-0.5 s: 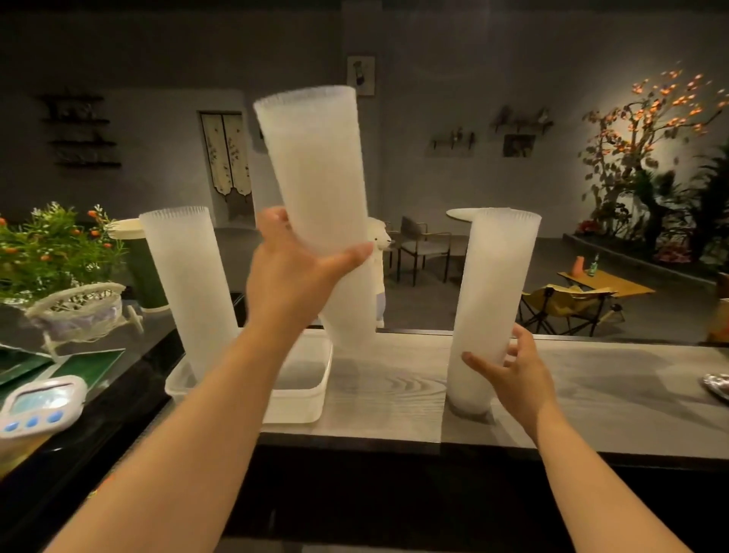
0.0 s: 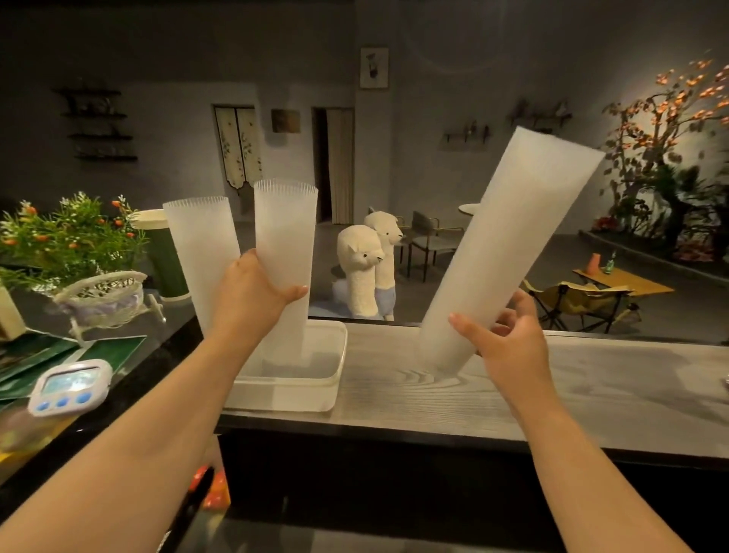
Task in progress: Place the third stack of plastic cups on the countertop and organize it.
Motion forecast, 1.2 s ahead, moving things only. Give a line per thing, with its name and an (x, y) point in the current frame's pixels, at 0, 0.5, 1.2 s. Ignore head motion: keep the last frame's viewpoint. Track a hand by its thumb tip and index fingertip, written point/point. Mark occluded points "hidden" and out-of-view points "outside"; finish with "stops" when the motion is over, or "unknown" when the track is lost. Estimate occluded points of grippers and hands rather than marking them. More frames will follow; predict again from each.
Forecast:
stack of translucent plastic cups: (285, 274) (281, 287) (264, 289)
stack of translucent plastic cups: (502, 255) (354, 253) (309, 290)
left hand: (310, 286)/(266, 257) (296, 293)/(247, 236) (273, 283)/(246, 246)
right hand: (451, 314)/(494, 281) (324, 314)/(356, 276) (301, 349)/(331, 307)

